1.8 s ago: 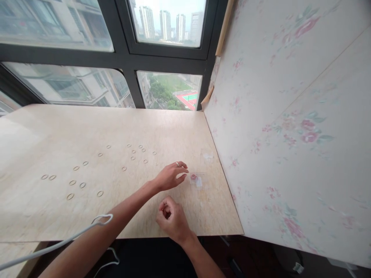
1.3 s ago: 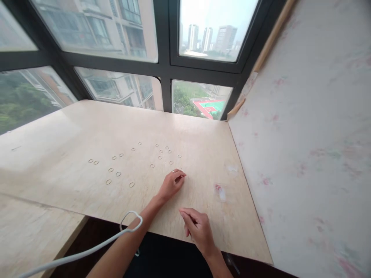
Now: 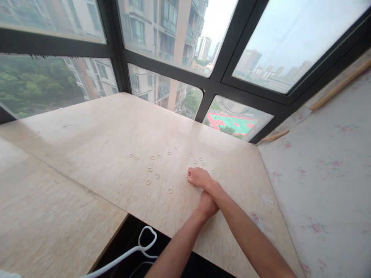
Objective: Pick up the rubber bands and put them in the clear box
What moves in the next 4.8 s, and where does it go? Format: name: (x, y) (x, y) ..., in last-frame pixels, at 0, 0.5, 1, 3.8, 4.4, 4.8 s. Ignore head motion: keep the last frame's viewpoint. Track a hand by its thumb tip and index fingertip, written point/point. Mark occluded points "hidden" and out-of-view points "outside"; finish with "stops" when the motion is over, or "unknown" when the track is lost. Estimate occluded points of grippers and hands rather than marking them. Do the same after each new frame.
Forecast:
thin yellowish rubber band: (188, 177) (209, 178) (272, 214) hidden hidden hidden
right hand: (192, 178)/(189, 178) (211, 177)/(211, 179) (276, 212)/(272, 215) unknown

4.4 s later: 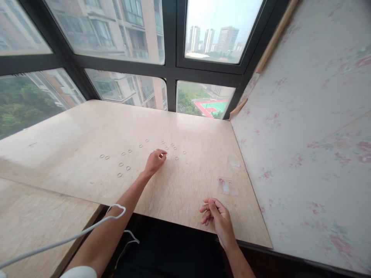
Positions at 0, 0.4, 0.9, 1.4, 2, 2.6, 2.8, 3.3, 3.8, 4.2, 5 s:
thin yellowish rubber band: (166, 154) (166, 154) (166, 155) (177, 162) (224, 185) hidden hidden hidden hidden hidden hidden
left hand: (165, 155)/(167, 155) (163, 156)/(165, 155) (164, 154)/(164, 157) (175, 161)/(175, 162) (222, 187)/(223, 188) (210, 181)/(210, 181) (199, 179)/(196, 182) (195, 180)/(189, 184) stops
right hand: (210, 199)/(204, 202) (207, 202)/(202, 204) (199, 209)/(195, 210) (199, 210)/(193, 213) (199, 210)/(194, 214) (200, 212)/(193, 214) (199, 211)/(193, 214) (206, 200)/(203, 195) (226, 194)/(222, 190) (228, 193)/(223, 192) (222, 190)/(224, 191)

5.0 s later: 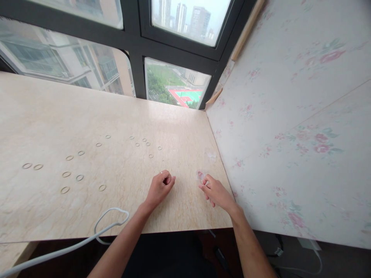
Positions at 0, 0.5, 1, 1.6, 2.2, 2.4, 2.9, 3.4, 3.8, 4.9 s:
thin tan rubber band: (151, 156) (151, 156) (151, 156) (151, 156) (151, 156) (151, 156) (151, 156) (151, 156) (154, 162) (212, 171)
right hand: (201, 185)/(203, 186) (216, 173)/(216, 177) (218, 173)/(216, 174) (219, 185)/(217, 186) (213, 171)/(212, 173) (213, 171)/(211, 173) (173, 168)/(171, 168) (151, 156)/(151, 155) (156, 162)/(156, 165) (214, 173)/(212, 175)

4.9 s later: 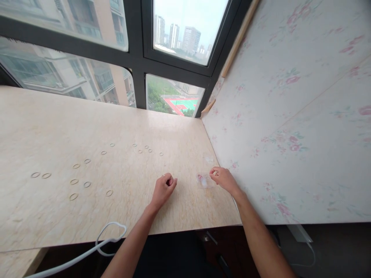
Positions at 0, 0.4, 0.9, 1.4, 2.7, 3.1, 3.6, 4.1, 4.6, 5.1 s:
thin tan rubber band: (210, 173) (205, 181) hidden hidden hidden hidden hidden hidden hidden hidden
thin tan rubber band: (140, 151) (140, 151) (140, 151) (140, 151) (200, 176) (208, 176) hidden hidden hidden hidden
thin yellowish rubber band: (104, 153) (104, 153) (104, 153) (104, 153) (104, 153) (104, 153) (104, 153) (104, 153) (104, 153) (111, 159)
left hand: (175, 180)/(168, 185) (175, 180)/(168, 185) (166, 174)/(159, 179) (136, 153)/(138, 152) (200, 175)/(199, 176) (206, 174)/(207, 176) (177, 177)/(171, 181) (147, 212)/(138, 227) (147, 223)/(138, 230) (146, 224)/(138, 231)
right hand: (213, 175)/(211, 177) (209, 182)/(205, 184) (187, 194)/(200, 205) (185, 199)/(195, 208) (187, 193)/(193, 208) (188, 192)/(193, 208) (187, 196)/(194, 211) (155, 186)/(169, 192) (99, 154)/(100, 152) (107, 161)/(110, 156)

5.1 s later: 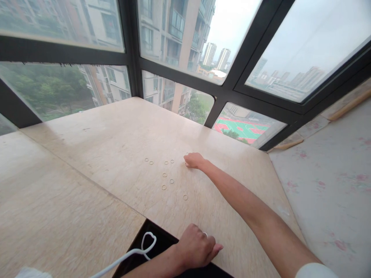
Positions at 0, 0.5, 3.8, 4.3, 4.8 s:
thin yellowish rubber band: (186, 164) (231, 180) hidden hidden hidden
thin tan rubber band: (147, 160) (147, 160) (180, 165) (282, 215) (286, 227)
left hand: (218, 248)/(206, 248) (217, 245)/(204, 252) (181, 165)/(178, 165) (281, 218)/(282, 219) (287, 226)/(287, 227)
right hand: (185, 164)/(186, 161) (233, 189)/(233, 192) (290, 267)/outside (294, 262)/outside (296, 262)/outside

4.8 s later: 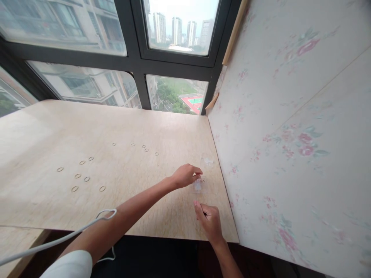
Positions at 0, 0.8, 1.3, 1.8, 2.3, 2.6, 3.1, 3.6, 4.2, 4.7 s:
thin dark rubber band: (87, 179) (87, 179) (87, 179) (89, 182) (110, 178) (126, 172) (185, 177) (194, 182) hidden hidden
left hand: (199, 176)/(202, 177) (133, 186)/(136, 186) (130, 189)/(131, 193) (130, 192)/(126, 198) (136, 194)/(140, 195) (138, 196)/(142, 197) (138, 194)/(142, 193) (137, 191)/(139, 190) (138, 181)/(140, 180) (144, 151)/(146, 150)
right hand: (196, 203)/(200, 222) (173, 200)/(178, 218) (93, 176)/(98, 175) (87, 183)/(90, 182) (107, 181)/(107, 181) (119, 174)/(126, 174) (183, 176)/(186, 180) (195, 183)/(195, 186) (188, 203)/(188, 199) (189, 204)/(189, 199)

